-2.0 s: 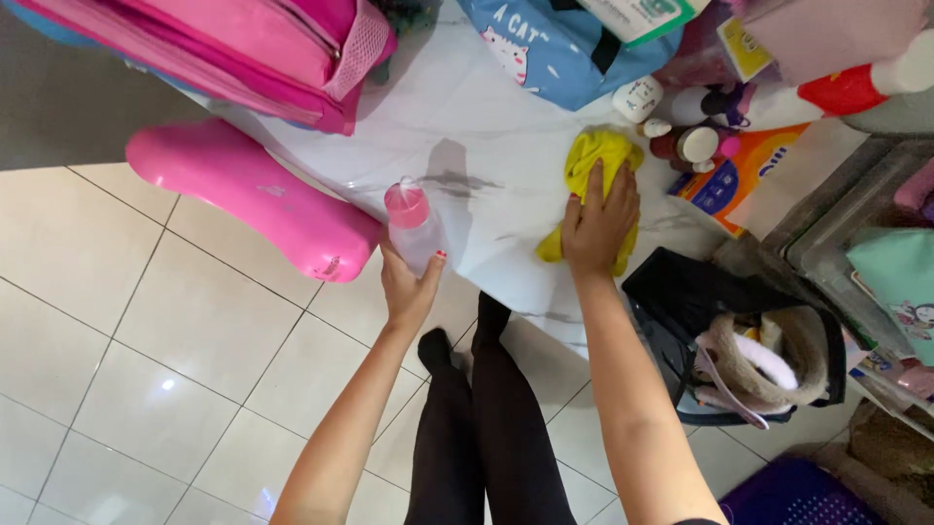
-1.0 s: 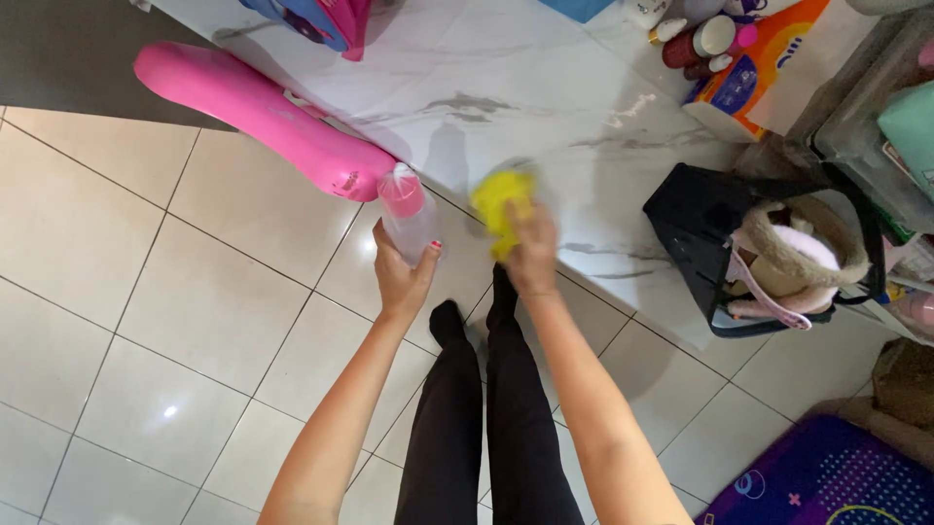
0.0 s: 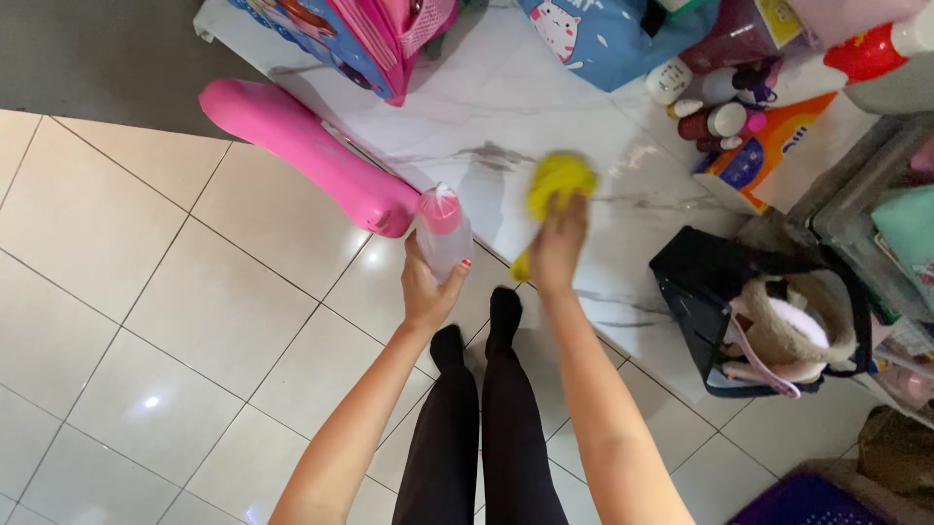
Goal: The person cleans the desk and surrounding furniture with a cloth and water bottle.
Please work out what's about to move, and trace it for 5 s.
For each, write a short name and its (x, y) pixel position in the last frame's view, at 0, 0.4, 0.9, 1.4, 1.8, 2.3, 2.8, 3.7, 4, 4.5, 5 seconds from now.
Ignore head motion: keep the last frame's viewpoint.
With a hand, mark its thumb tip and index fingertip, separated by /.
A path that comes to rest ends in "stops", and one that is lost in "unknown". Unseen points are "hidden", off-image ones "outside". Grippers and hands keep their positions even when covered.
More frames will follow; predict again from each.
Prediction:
yellow cloth: (559, 197) (584, 145) (503, 95) (470, 95) (451, 199) (499, 197) (408, 155) (259, 64) (203, 27) (223, 47) (323, 113)
clear water bottle with pink cap: (444, 232) (447, 198) (365, 132) (282, 109) (268, 145) (273, 188) (216, 199) (137, 162) (123, 151) (118, 149) (130, 153)
left hand: (469, 260)/(425, 226) (475, 225)/(429, 189) (403, 147)/(361, 138) (328, 120)/(272, 117) (310, 153)/(264, 151) (312, 197)/(265, 191) (255, 196)/(215, 203) (167, 162)/(135, 166) (153, 153)/(119, 157) (147, 152)/(115, 152) (162, 157)/(127, 158)
right hand: (546, 226)/(557, 190) (572, 175)/(586, 138) (524, 134)/(512, 91) (466, 112)/(454, 59) (453, 221)/(426, 196) (507, 230)/(494, 193) (428, 189)/(399, 154) (286, 97)/(252, 59) (240, 64)/(196, 25) (250, 77)/(216, 48) (344, 143)/(320, 112)

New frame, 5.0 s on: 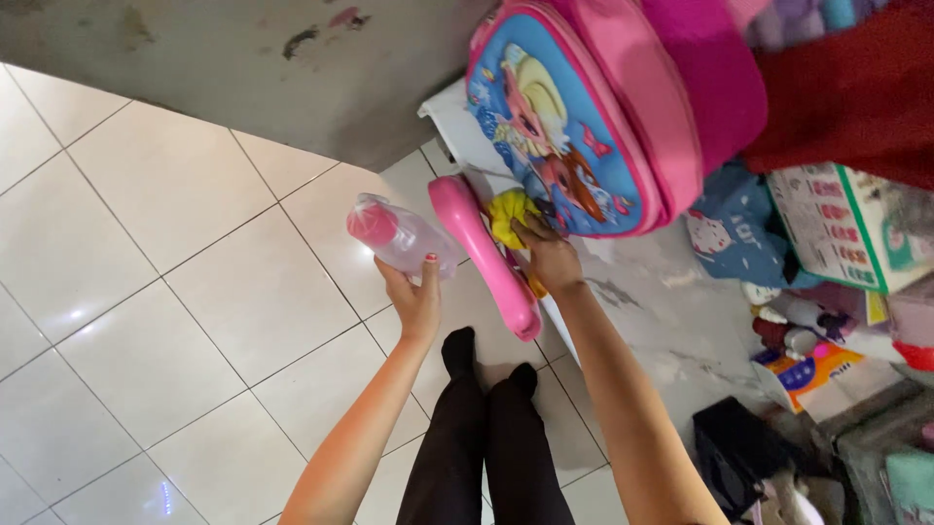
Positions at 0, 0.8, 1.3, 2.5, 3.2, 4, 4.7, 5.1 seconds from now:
yellow cloth: (512, 222) (593, 356) (652, 362) (666, 377) stops
clear water bottle with pink cap: (400, 236) (541, 318) (656, 339) (695, 219) (702, 208) stops
left hand: (431, 254)/(387, 234) (583, 348)/(527, 309) (690, 380)/(652, 331) (683, 259)/(675, 208) (687, 242)/(671, 199) (711, 315)/(709, 271) (801, 455)/(801, 413) (832, 522)/(822, 475)
right hand: (523, 255)/(515, 224) (634, 371)/(620, 359) (700, 381)/(710, 354) (683, 237)/(729, 220) (697, 234)/(738, 210) (751, 340)/(780, 323) (874, 516)/(905, 506) outside

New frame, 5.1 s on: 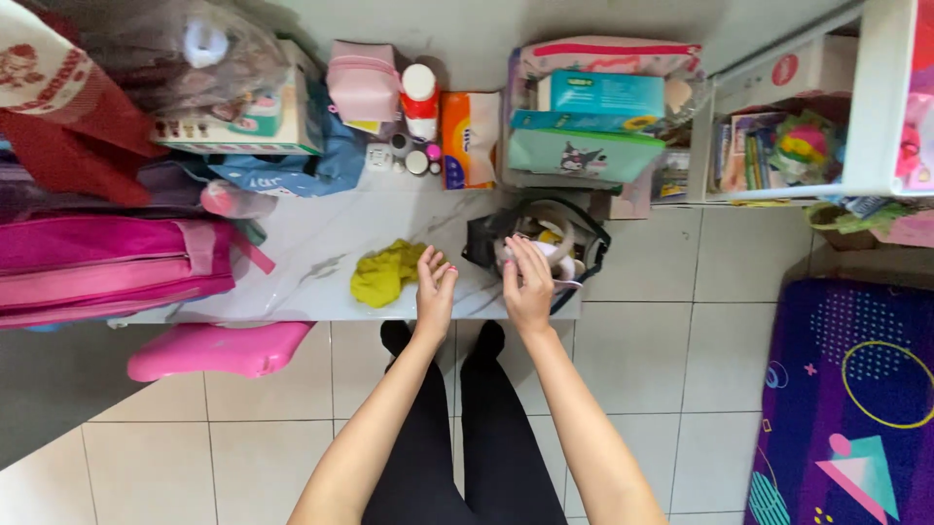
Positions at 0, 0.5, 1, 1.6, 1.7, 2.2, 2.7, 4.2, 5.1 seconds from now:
yellow cloth: (387, 273) (387, 273) (387, 273) (387, 273) (387, 273) (387, 273) (387, 273) (398, 266) (451, 286)
black open pouch with headbands: (540, 254) (535, 253) (535, 253) (529, 260) (520, 261) (428, 249) (334, 238) (307, 235) (307, 235)
left hand: (452, 269)/(433, 247) (504, 265)/(463, 250) (515, 267)/(477, 248) (478, 272)/(469, 252) (465, 275)/(457, 254) (358, 275)/(349, 253) (270, 270)/(266, 253) (260, 294)/(280, 280) (325, 309)/(339, 296)
right hand: (510, 261)/(509, 239) (592, 246)/(605, 223) (582, 234)/(589, 226) (591, 247)/(591, 240) (582, 248)/(581, 243) (483, 234)/(481, 224) (378, 210)/(376, 203) (357, 275)/(357, 249) (432, 298)/(418, 271)

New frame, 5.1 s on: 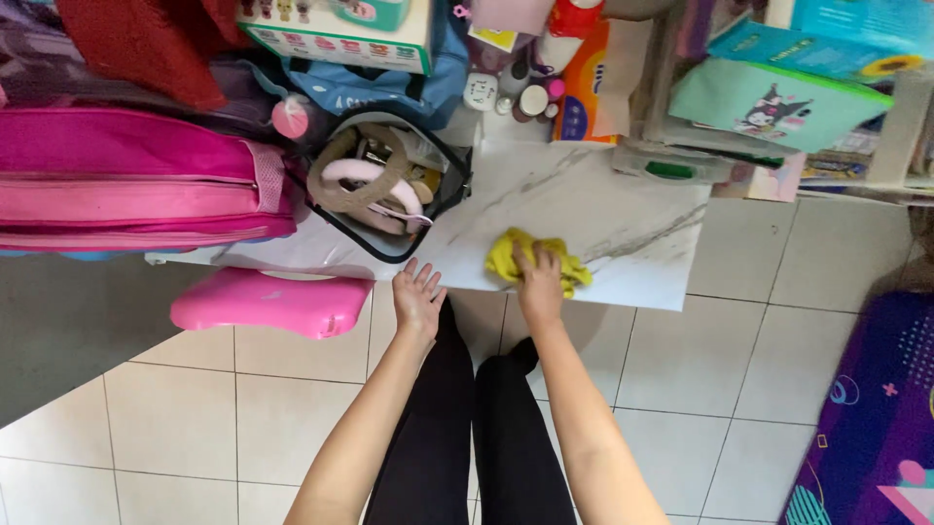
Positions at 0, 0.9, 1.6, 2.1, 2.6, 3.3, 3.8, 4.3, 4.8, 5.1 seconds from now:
yellow cloth: (536, 260) (553, 306) (636, 329) (785, 393) outside outside outside outside outside outside
left hand: (403, 271)/(415, 257) (477, 315)/(497, 290) (541, 368)/(567, 333) (707, 473)/(718, 411) outside outside outside outside outside outside
right hand: (529, 272)/(518, 238) (587, 337)/(584, 309) (710, 414)/(713, 375) outside outside outside outside outside outside outside

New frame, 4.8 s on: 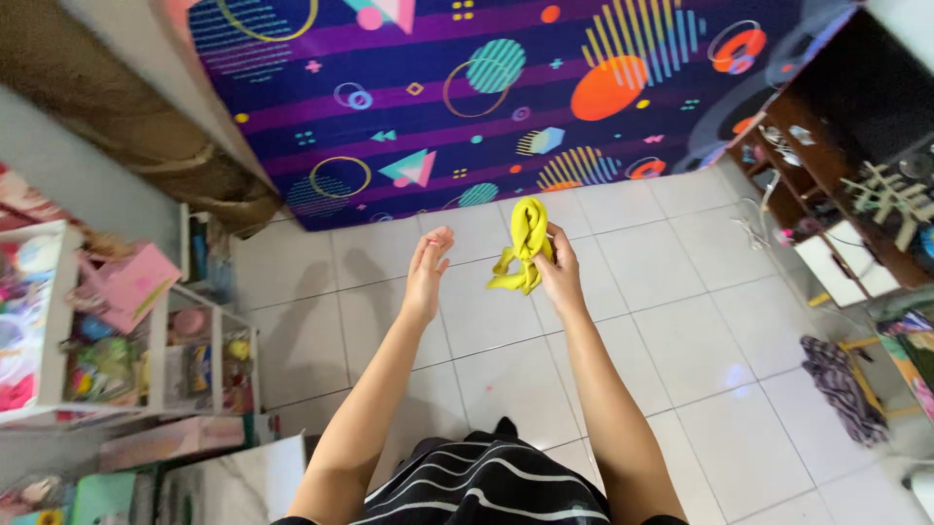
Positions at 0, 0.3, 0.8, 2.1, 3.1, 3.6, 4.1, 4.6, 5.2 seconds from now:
yellow cloth: (525, 244) (613, 231) (720, 236) (823, 175) (923, 127) (928, 95) (919, 94) (926, 100) (912, 112)
left hand: (433, 240)/(446, 230) (524, 218)/(535, 210) (635, 204)/(644, 203) (765, 112)/(769, 120) (857, 80)/(858, 87) (868, 48)/(867, 57) (872, 43)/(870, 53) (888, 47)/(883, 58) (882, 70)/(875, 79)
right hand: (531, 249)/(536, 225) (621, 239)/(628, 213) (725, 243)/(738, 220) (831, 177)/(843, 169) (930, 126)/outside (931, 95)/outside (923, 96)/(932, 92) (931, 102)/outside (914, 113)/(921, 113)

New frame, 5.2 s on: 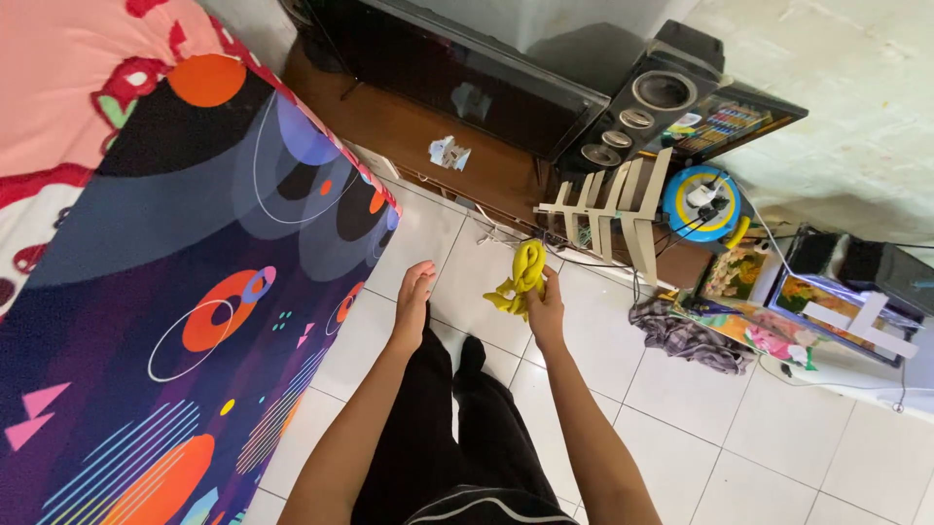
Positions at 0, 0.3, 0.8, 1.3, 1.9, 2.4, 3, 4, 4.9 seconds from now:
yellow cloth: (524, 277) (514, 250) (493, 221) (498, 182) (501, 156) (500, 158) (511, 168) (460, 146) (433, 127)
left hand: (425, 275)/(432, 263) (427, 238)/(433, 230) (427, 201)/(431, 195) (435, 181)/(440, 179) (444, 167)/(447, 162) (424, 159)/(420, 150) (420, 158)/(416, 148) (407, 143)/(395, 127) (369, 127)/(348, 106)
right hand: (527, 286)/(536, 264) (517, 259)/(525, 240) (493, 227)/(503, 217) (496, 187)/(510, 179) (489, 170)/(512, 153) (488, 158)/(507, 143) (496, 176)/(511, 161) (444, 161)/(457, 138) (425, 134)/(439, 116)

